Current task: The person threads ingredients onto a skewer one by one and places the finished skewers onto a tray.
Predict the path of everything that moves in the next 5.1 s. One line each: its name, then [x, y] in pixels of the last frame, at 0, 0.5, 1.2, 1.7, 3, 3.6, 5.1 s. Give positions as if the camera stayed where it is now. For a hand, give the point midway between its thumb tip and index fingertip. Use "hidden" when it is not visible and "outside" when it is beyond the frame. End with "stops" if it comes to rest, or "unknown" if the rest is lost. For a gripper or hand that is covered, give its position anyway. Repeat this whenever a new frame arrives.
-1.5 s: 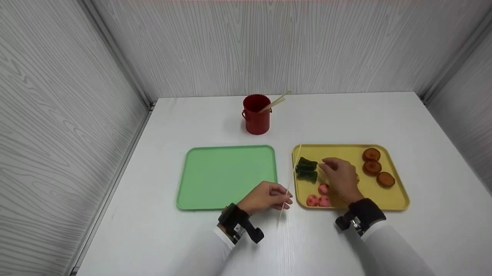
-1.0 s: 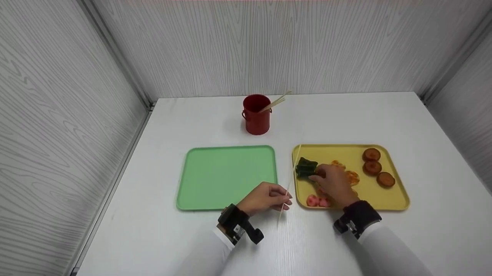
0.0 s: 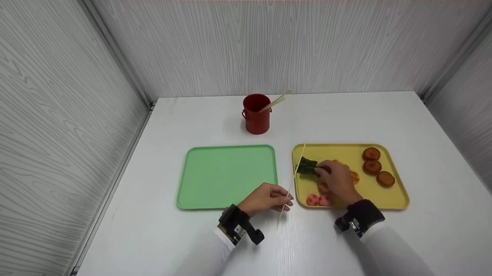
green vegetable piece: [309, 170] [315, 153] [326, 135] [323, 139] [319, 145] [318, 147] [288, 177]
right hand: [312, 165] [318, 147] [330, 131] [326, 136] [323, 139] [322, 141] [292, 172]

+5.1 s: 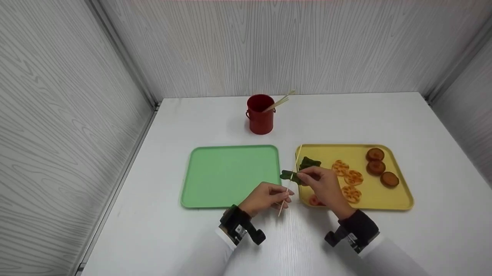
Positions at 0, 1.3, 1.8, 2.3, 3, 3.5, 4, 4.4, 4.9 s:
green vegetable piece: [291, 177] [289, 185] [291, 188] [290, 188] [288, 187] [287, 188] [286, 188] [287, 189] [289, 191]
green vegetable piece: [308, 168] [308, 168] [308, 168] [308, 168] [308, 168] [308, 170] [309, 167] [315, 156] [321, 140]
right hand: [295, 171] [300, 169] [316, 164] [311, 164] [310, 168] [309, 167] [313, 162] [318, 151] [325, 136]

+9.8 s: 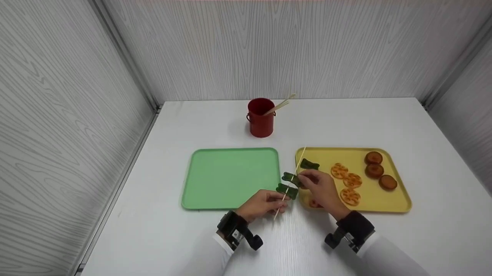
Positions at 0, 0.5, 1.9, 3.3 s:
right hand: [296, 172] [308, 161] [311, 161] [316, 154]

